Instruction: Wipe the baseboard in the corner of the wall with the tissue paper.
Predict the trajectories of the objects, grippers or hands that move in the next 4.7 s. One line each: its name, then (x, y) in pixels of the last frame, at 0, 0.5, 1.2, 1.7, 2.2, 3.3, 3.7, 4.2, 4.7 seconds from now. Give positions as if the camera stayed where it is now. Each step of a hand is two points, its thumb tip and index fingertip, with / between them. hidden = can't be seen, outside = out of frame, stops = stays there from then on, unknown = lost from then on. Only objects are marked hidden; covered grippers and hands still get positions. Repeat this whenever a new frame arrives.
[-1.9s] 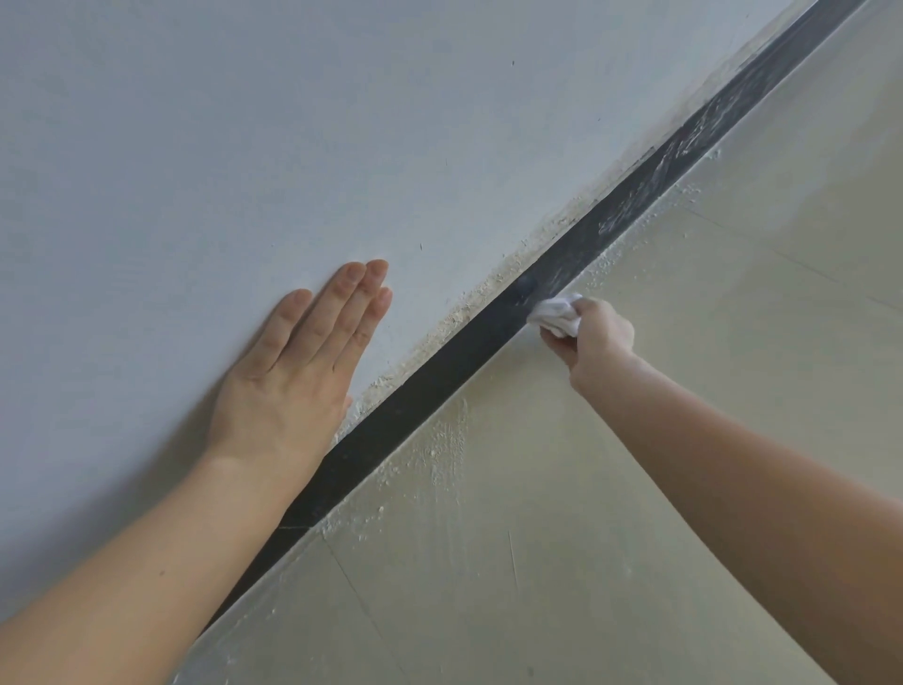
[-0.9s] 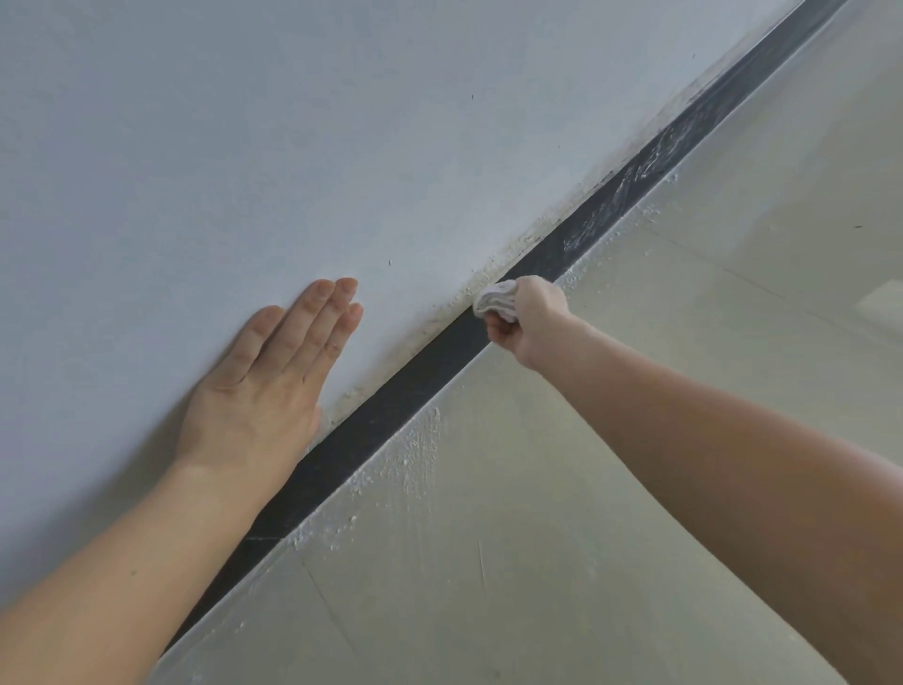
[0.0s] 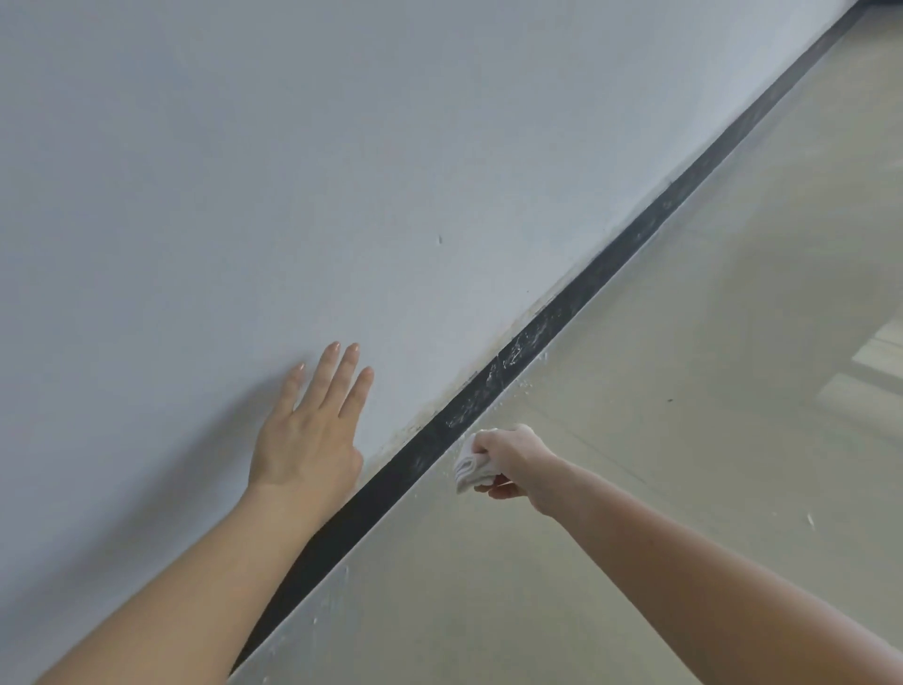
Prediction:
crumpled white tissue: (474, 465) (419, 444) (429, 489) (392, 498) (464, 441) (387, 479) (470, 438) (446, 442) (442, 437)
left hand: (352, 422)/(368, 350) (280, 411)/(308, 328) (424, 393)/(450, 348) (404, 368)/(431, 331) (407, 372)/(426, 336) (402, 371)/(418, 341) (404, 371)/(416, 344) (403, 369)/(412, 346) (402, 370)/(408, 350)
right hand: (481, 452)/(476, 455) (429, 428)/(422, 430) (431, 480)/(430, 485) (402, 491)/(404, 490) (474, 436)/(474, 436) (397, 470)/(393, 468) (474, 436)/(462, 430) (459, 429)/(459, 424) (442, 439)/(443, 433)

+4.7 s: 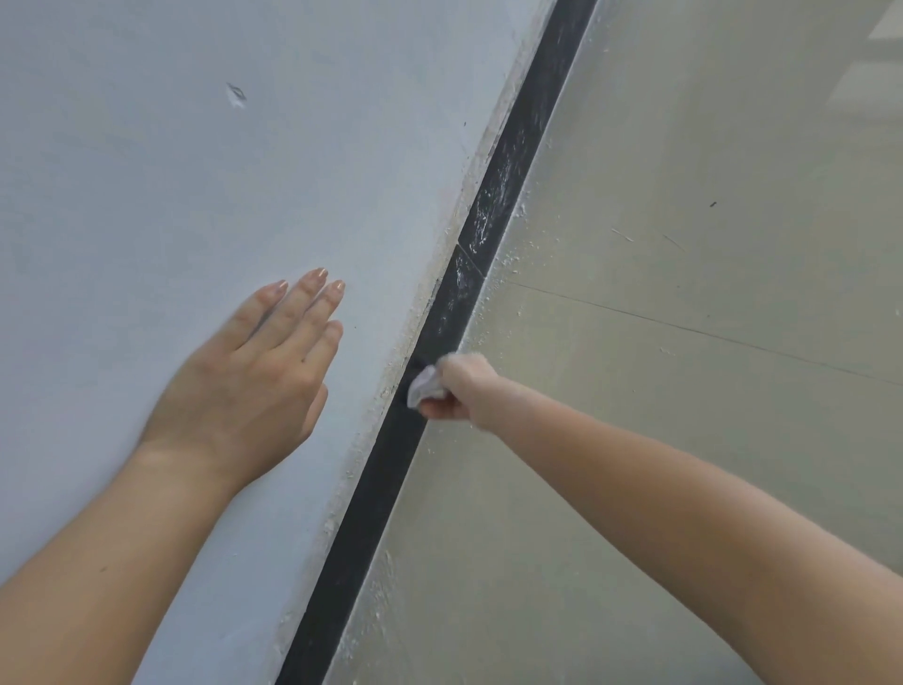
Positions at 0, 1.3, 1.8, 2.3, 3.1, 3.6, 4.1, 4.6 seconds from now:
crumpled white tissue: (426, 386) (471, 265) (456, 271) (464, 243) (532, 254) (490, 224) (487, 274) (515, 205)
left hand: (312, 354)/(314, 309) (349, 228)/(362, 150) (353, 225)/(362, 151) (355, 256)/(356, 192) (441, 124)/(449, 64) (424, 127)/(426, 82) (442, 101)/(439, 64) (444, 96)/(440, 60)
right hand: (429, 386)/(425, 384) (480, 256)/(471, 259) (447, 264)/(439, 267) (475, 258)/(466, 243) (532, 242)/(533, 249) (501, 218)/(486, 215) (502, 271)/(492, 265) (515, 204)/(512, 205)

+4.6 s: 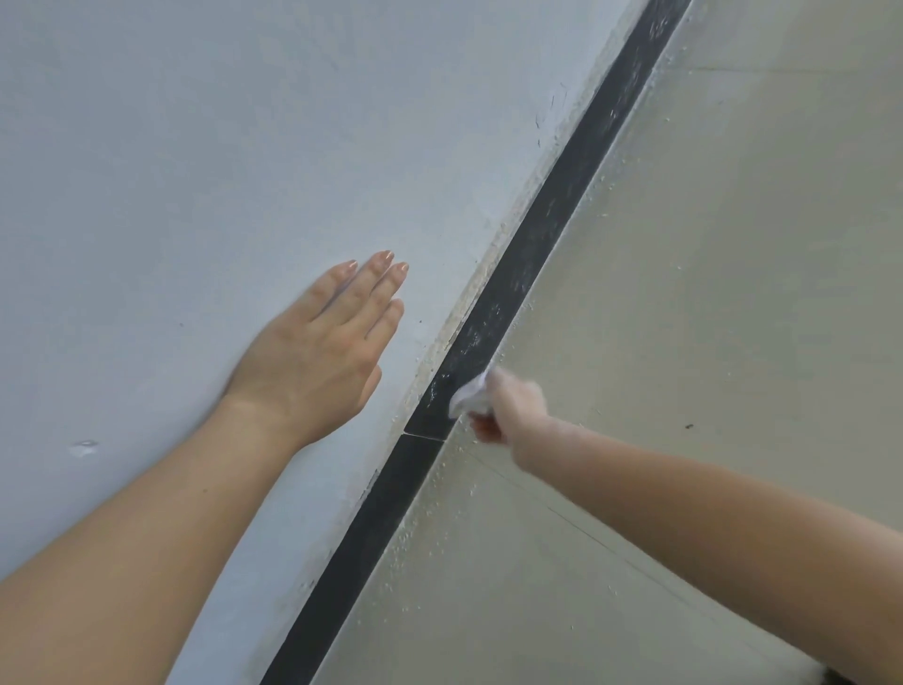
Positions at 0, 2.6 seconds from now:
crumpled white tissue: (471, 395) (574, 236)
left hand: (375, 338)/(386, 283) (505, 173)/(535, 109)
right hand: (472, 392)/(466, 398) (588, 236)/(579, 233)

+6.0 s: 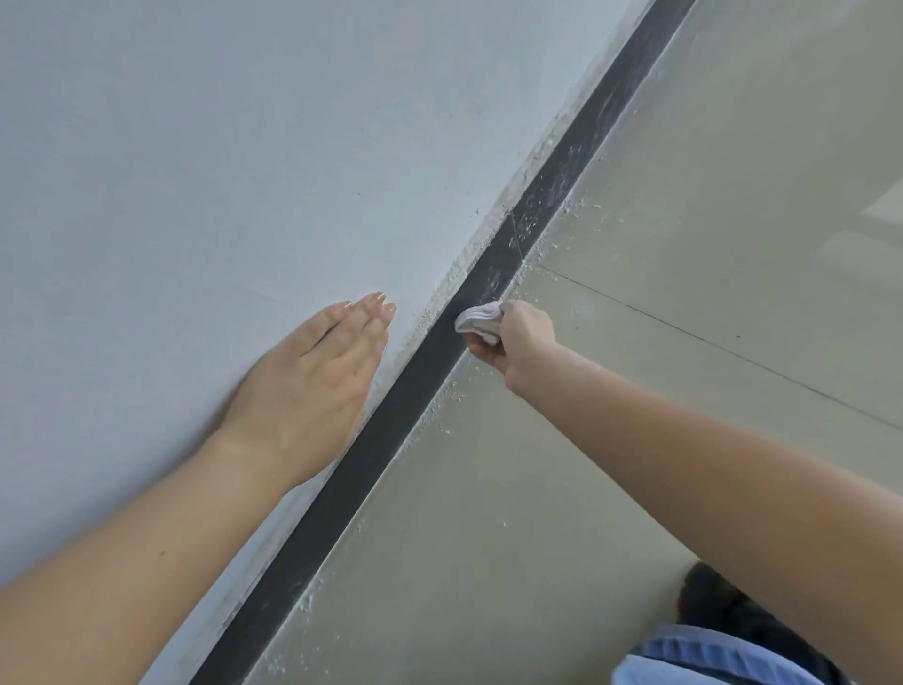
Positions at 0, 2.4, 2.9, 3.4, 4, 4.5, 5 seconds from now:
crumpled white tissue: (480, 321) (515, 266) (515, 254) (455, 326) (568, 198) (517, 256) (562, 211)
left hand: (360, 373)/(372, 305) (449, 244)/(455, 189) (449, 245)/(454, 196) (455, 235)/(457, 204) (520, 180)/(539, 126) (550, 130)/(572, 90) (547, 107)/(546, 87)
right hand: (486, 314)/(482, 310) (517, 256)/(518, 257) (516, 248)/(514, 243) (453, 330)/(447, 320) (586, 188)/(578, 181) (534, 250)/(514, 254) (571, 211)/(571, 201)

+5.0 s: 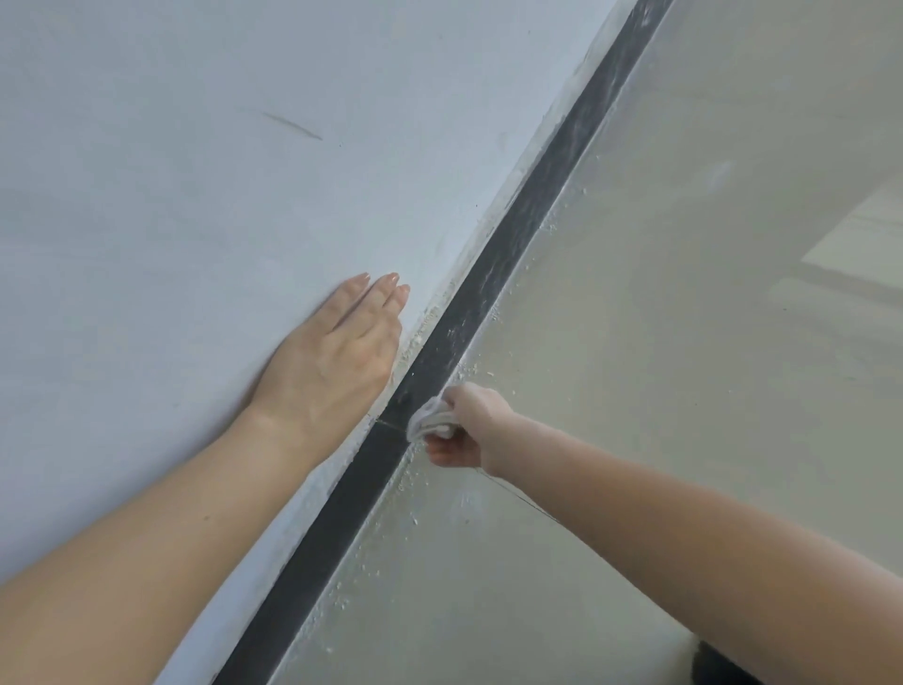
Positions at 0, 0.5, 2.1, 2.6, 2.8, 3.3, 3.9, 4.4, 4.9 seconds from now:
crumpled white tissue: (430, 419) (489, 315) (451, 370) (539, 253) (463, 349) (506, 300) (530, 255) (525, 253) (545, 209)
left hand: (379, 355)/(396, 305) (378, 351)/(398, 300) (399, 338)/(398, 289) (426, 302)/(417, 256) (426, 307)/(414, 261) (425, 306)/(413, 260) (442, 287)/(429, 248) (505, 175)/(527, 113) (521, 137)/(543, 75)
right hand: (443, 412)/(434, 416) (504, 317)/(487, 316) (460, 354)/(459, 353) (542, 252)/(539, 249) (468, 340)/(464, 340) (499, 303)/(513, 292) (532, 256)/(518, 249) (534, 250)/(530, 245) (552, 209)/(542, 208)

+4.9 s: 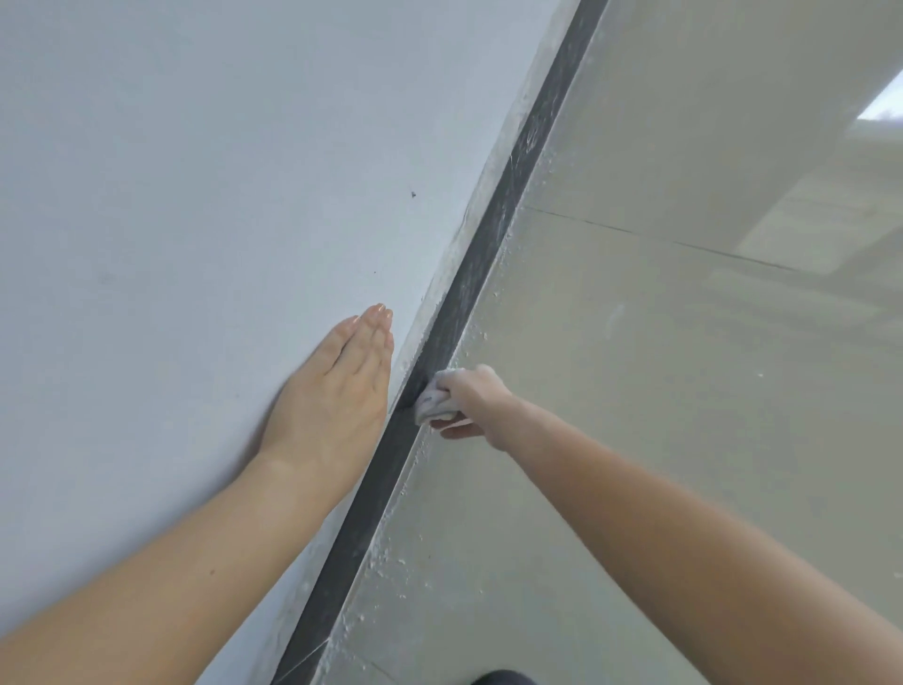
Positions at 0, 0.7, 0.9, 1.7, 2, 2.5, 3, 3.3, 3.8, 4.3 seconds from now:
crumpled white tissue: (436, 398) (446, 418) (404, 474) (390, 460) (468, 319) (377, 546) (437, 396) (467, 346) (414, 437) (390, 498)
left hand: (382, 386)/(398, 316) (393, 332)/(405, 267) (383, 359)/(404, 283) (362, 367)/(382, 288) (368, 368)/(391, 289) (364, 363)/(379, 292) (382, 365)/(378, 293) (374, 373)/(375, 295) (376, 374)/(377, 296) (377, 363)/(381, 295)
right hand: (443, 395)/(431, 400) (445, 403)/(444, 418) (413, 459)/(400, 478) (393, 460)/(398, 457) (471, 323)/(453, 323) (387, 537)/(385, 535) (446, 385)/(438, 377) (486, 341)/(470, 349) (412, 447)/(411, 444) (405, 482)/(394, 484)

